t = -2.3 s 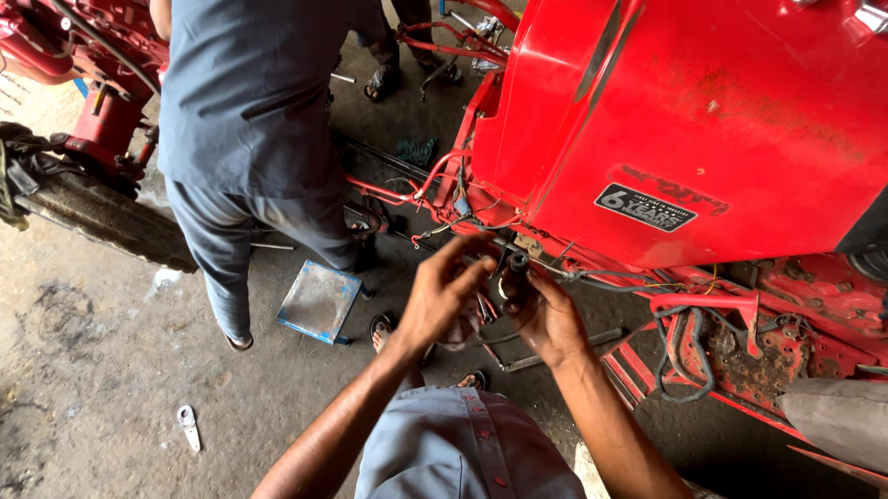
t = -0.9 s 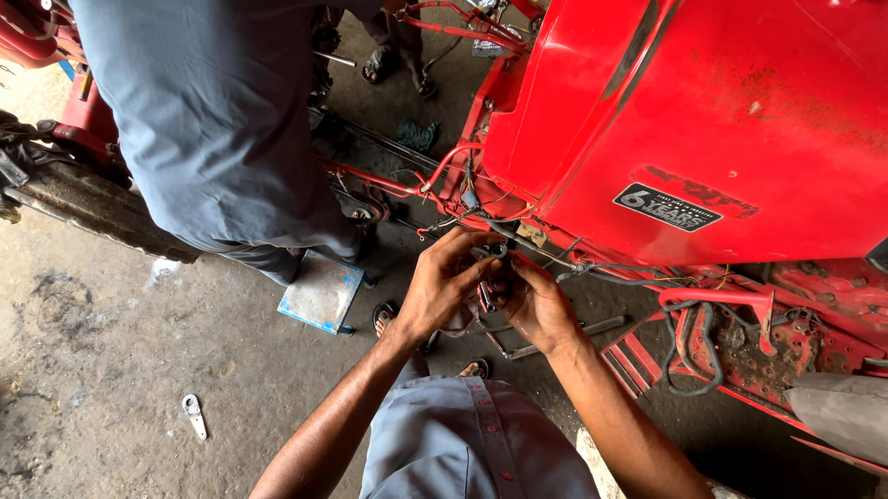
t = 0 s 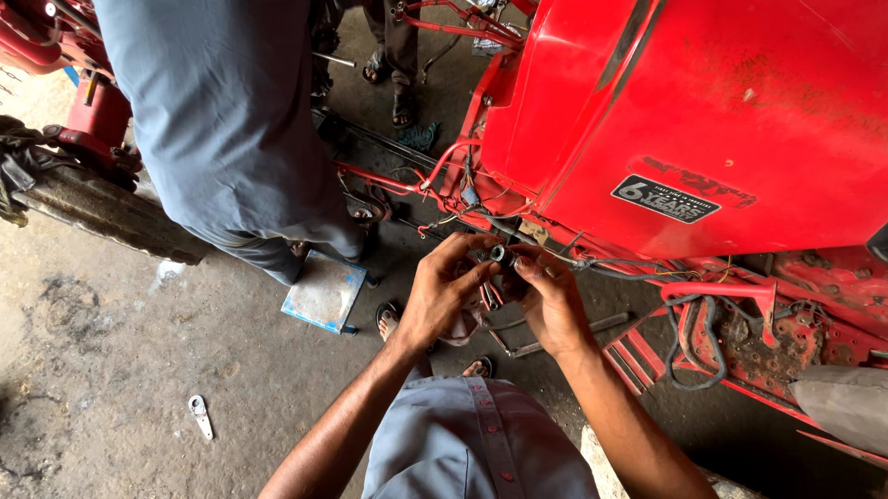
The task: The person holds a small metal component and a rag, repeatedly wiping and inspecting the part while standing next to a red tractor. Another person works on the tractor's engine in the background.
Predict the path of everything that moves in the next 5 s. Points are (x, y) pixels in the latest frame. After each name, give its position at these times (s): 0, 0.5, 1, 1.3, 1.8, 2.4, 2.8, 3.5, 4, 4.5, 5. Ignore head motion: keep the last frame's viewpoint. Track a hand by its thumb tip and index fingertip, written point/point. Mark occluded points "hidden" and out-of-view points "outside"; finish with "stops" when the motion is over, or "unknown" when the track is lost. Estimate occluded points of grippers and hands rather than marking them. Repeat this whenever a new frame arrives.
small dark metal component: (498, 256) (506, 253) (505, 254) (505, 255) (503, 252) (505, 257) (512, 254) (510, 252) (521, 247) (522, 254) (510, 265)
stained pale pink rag: (462, 324) (470, 325) (469, 323) (469, 322) (468, 319) (475, 324) (480, 330) (483, 326) (480, 326) (482, 329) (479, 338)
left hand: (494, 268)/(495, 242) (497, 268)/(496, 244) (498, 266)/(498, 241) (498, 266)/(499, 240) (485, 261)/(491, 239) (478, 256)/(500, 250) (491, 258)/(510, 259) (487, 248)/(506, 260) (479, 245)/(508, 261) (489, 260)/(507, 263) (488, 267)/(501, 264)
right hand: (522, 264)/(510, 250) (520, 266)/(519, 244) (520, 265)/(517, 246) (521, 264)/(516, 252) (508, 269)/(511, 245) (501, 272)/(512, 246) (528, 260)/(521, 239) (509, 269)/(498, 235) (524, 261)/(522, 232) (521, 266)/(522, 239) (515, 279)/(510, 252)

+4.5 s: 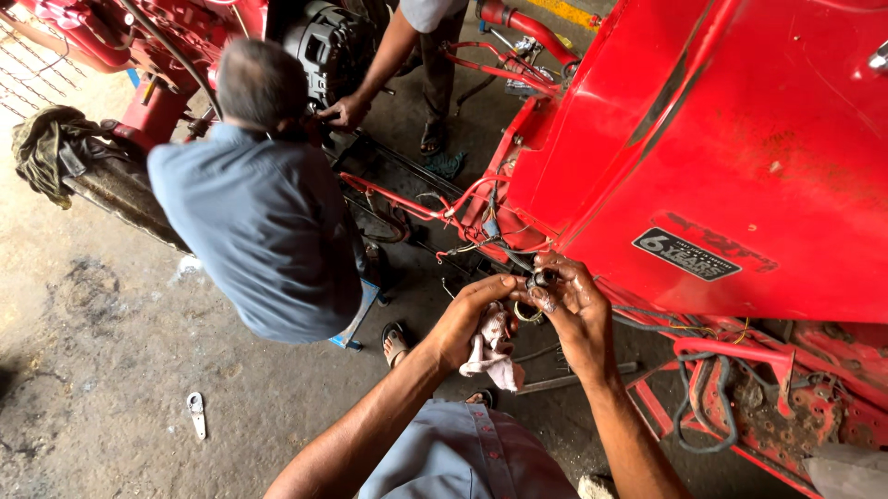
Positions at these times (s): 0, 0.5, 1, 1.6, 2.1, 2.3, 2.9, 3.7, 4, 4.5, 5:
small dark metal component: (540, 279) (527, 288) (516, 286) (372, 341) (353, 345) (352, 341) (382, 330) (435, 274) (440, 270) (444, 267) (418, 261)
stained pale pink rag: (493, 349) (489, 358) (440, 366) (324, 403) (294, 409) (293, 408) (321, 396) (405, 336) (411, 333) (414, 330) (375, 323)
left hand: (507, 282)/(523, 286) (505, 288)/(518, 287) (458, 306)/(467, 293) (367, 363)/(375, 320) (337, 368)/(342, 331) (336, 363)/(341, 326) (366, 352)/(369, 316) (437, 288)/(433, 257) (442, 283)/(434, 252) (447, 281)/(440, 250) (409, 274)/(410, 242)
right hand: (537, 290)/(541, 264) (530, 303)/(528, 276) (535, 285)/(522, 279) (386, 337)/(377, 327) (369, 336)/(362, 335) (372, 333)/(366, 338) (413, 322)/(405, 321) (455, 270)/(447, 275) (454, 266)/(446, 261) (459, 264)/(451, 257) (435, 259)/(428, 252)

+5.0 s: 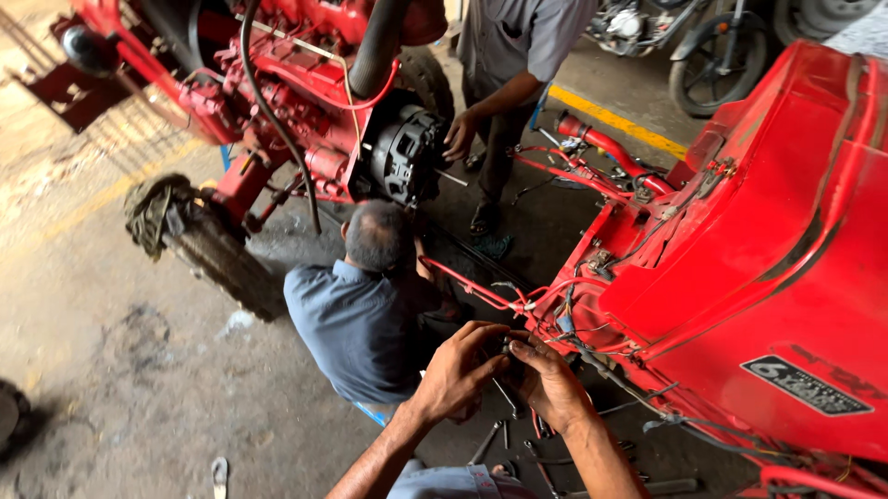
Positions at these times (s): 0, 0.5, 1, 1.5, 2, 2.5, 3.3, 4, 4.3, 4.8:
small dark metal component: (506, 347) (492, 351) (486, 359) (481, 354) (473, 356) (483, 352) (491, 348) (485, 352) stops
stained pale pink rag: (466, 408) (437, 402) (427, 408) (423, 405) (415, 402) (424, 407) stops
left hand: (504, 361)/(505, 328) (482, 368)/(487, 336) (477, 376)/(483, 344) (470, 371)/(476, 340) (456, 358)/(477, 341) (464, 363)/(475, 341) (467, 356)/(480, 335) stops
right hand: (519, 344)/(510, 335) (508, 363)/(502, 345) (498, 374)/(497, 356) (493, 368)/(490, 349) (497, 361)/(493, 352) (494, 361)/(499, 343) (497, 362)/(507, 343) (490, 365)/(500, 348) stops

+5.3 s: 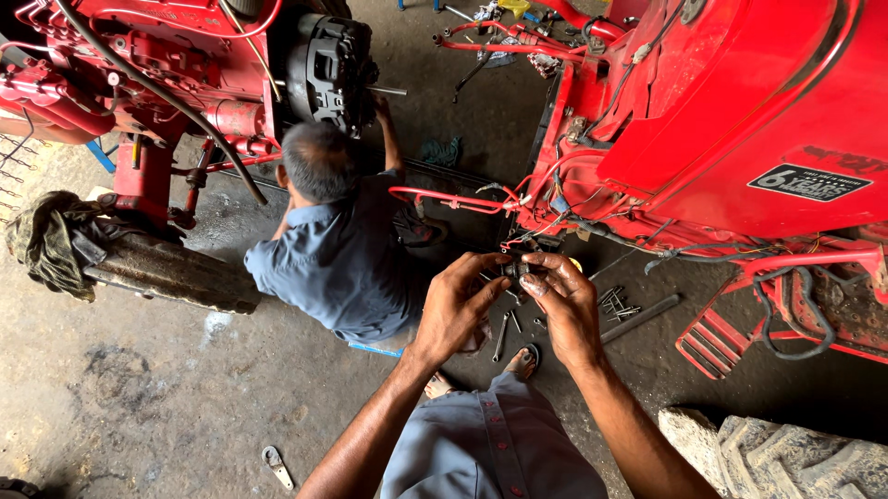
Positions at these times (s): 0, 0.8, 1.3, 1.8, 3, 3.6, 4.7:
small dark metal component: (516, 269) (522, 254) (524, 251) (524, 249) (576, 217) (544, 199) (488, 190)
stained pale pink rag: (476, 335) (490, 326) (489, 326) (500, 324) (567, 285) (545, 262) (478, 234)
left hand: (505, 284)/(504, 260) (509, 266)/(510, 242) (510, 266)/(506, 244) (509, 262)/(508, 241) (569, 222)/(560, 214) (534, 203)/(531, 196) (467, 193)/(469, 187)
right hand: (528, 281)/(528, 261) (536, 264)/(541, 243) (546, 257)/(549, 239) (540, 259)/(545, 240) (587, 227)/(582, 214) (551, 206)/(544, 193) (502, 194)/(496, 188)

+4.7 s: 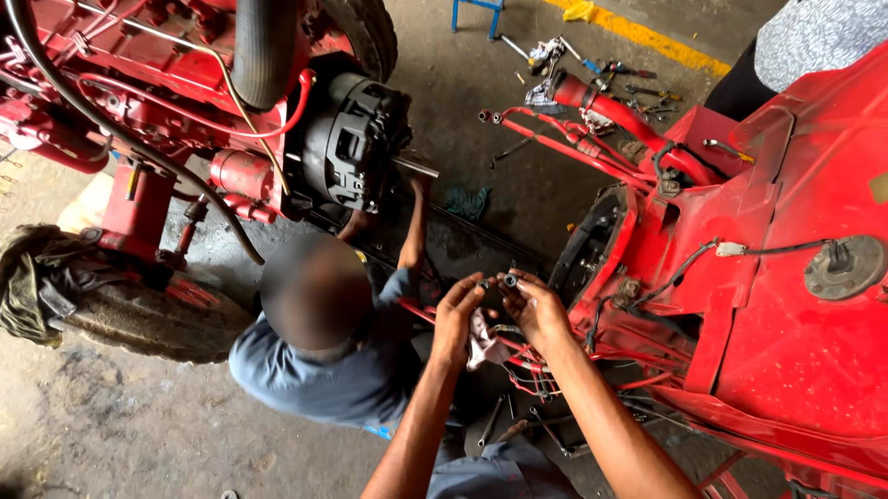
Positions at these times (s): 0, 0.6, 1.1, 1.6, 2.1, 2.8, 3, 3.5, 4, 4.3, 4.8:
small dark metal component: (505, 280) (505, 280) (518, 288) (518, 291) (517, 294) (533, 313) (532, 315) (537, 323) (554, 343) (577, 362) (585, 410)
stained pale pink rag: (483, 341) (489, 340) (503, 348) (506, 354) (503, 360) (508, 365) (505, 366) (502, 375) (515, 402) (536, 426) (551, 489)
left hand: (479, 289)/(483, 275) (493, 286)/(492, 274) (514, 292)/(511, 286) (515, 298)/(512, 291) (513, 301)/(509, 288) (519, 305)/(527, 313) (522, 304)/(528, 315) (526, 316)/(530, 324) (540, 340)/(545, 346) (569, 363)/(565, 368) (581, 420)/(572, 421)
right hand: (521, 283)/(515, 273) (526, 282)/(523, 270) (528, 296)/(526, 287) (530, 301)/(526, 293) (527, 306)/(523, 295) (524, 320)/(529, 300) (526, 325)/(529, 304) (532, 332)/(531, 313) (562, 345)/(553, 330) (575, 370)/(569, 349) (572, 415)/(565, 393)

